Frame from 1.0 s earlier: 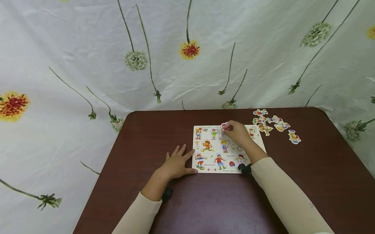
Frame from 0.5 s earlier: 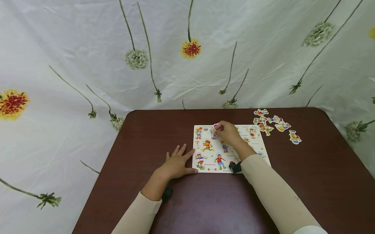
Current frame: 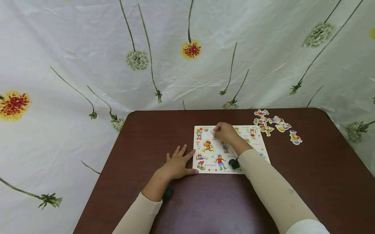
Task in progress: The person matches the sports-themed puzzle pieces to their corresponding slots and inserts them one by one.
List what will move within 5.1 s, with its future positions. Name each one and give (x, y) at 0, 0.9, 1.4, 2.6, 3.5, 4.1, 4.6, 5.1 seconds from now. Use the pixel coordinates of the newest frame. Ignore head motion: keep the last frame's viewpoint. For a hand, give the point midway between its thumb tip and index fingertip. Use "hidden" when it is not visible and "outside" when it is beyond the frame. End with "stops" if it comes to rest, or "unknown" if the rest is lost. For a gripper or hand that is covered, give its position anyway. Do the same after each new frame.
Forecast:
running child puzzle piece: (267, 130) (267, 130) (267, 130) (267, 130) (266, 130) (264, 128) (252, 128) (235, 131)
right hand: (207, 133) (209, 130) (218, 124) (255, 117) (257, 128) (256, 127) (243, 128) (227, 131)

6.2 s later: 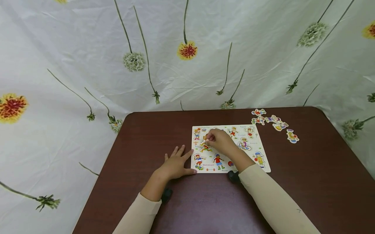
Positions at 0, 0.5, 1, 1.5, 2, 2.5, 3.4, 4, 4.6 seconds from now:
right hand: (199, 141) (198, 145) (198, 146) (199, 143) (204, 134) (223, 129) (274, 126) (284, 133) (284, 136)

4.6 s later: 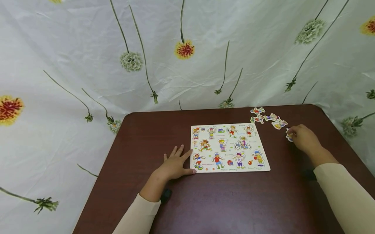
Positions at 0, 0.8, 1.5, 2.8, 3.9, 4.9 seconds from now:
table tennis player puzzle piece: (291, 135) (285, 137) (268, 148) (259, 157) stops
right hand: (283, 134) (278, 137) (259, 147) (250, 157) (253, 138) (255, 116)

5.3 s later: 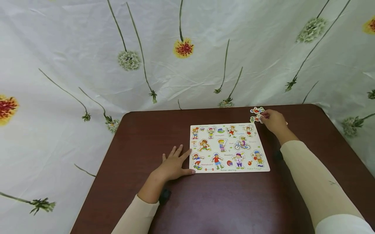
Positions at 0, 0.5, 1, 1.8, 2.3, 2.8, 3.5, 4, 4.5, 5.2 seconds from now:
skateboarder puzzle piece: (257, 118) (257, 119) (257, 119) (247, 121) (233, 129) (216, 145) (198, 161) stops
right hand: (253, 116) (251, 117) (251, 119) (241, 119) (229, 126) (208, 142) (191, 155) (190, 159) (189, 160) (195, 137)

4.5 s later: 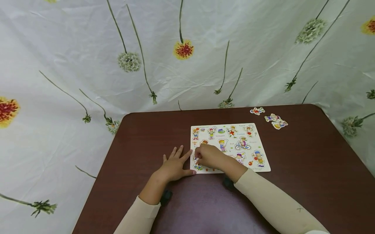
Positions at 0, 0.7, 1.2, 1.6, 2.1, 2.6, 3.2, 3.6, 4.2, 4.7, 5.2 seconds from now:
roller skater puzzle piece: (257, 111) (257, 111) (257, 111) (257, 111) (257, 111) (256, 112) (256, 113) (257, 117) (256, 117) (250, 122) (239, 131)
right hand: (190, 160) (196, 138) (215, 125) (231, 117) (244, 111) (248, 112) (249, 113) (250, 116) (248, 117) (242, 123) (229, 133)

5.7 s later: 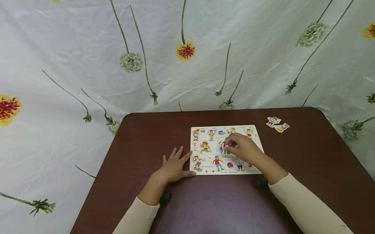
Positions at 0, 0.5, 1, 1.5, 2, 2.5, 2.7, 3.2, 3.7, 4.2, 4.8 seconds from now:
roller skater puzzle piece: (226, 148) (219, 162) stops
right hand: (218, 148) (211, 160) (210, 164) (210, 163) (209, 159) (226, 141) (236, 134) (260, 120) (274, 113) (274, 123) (275, 127)

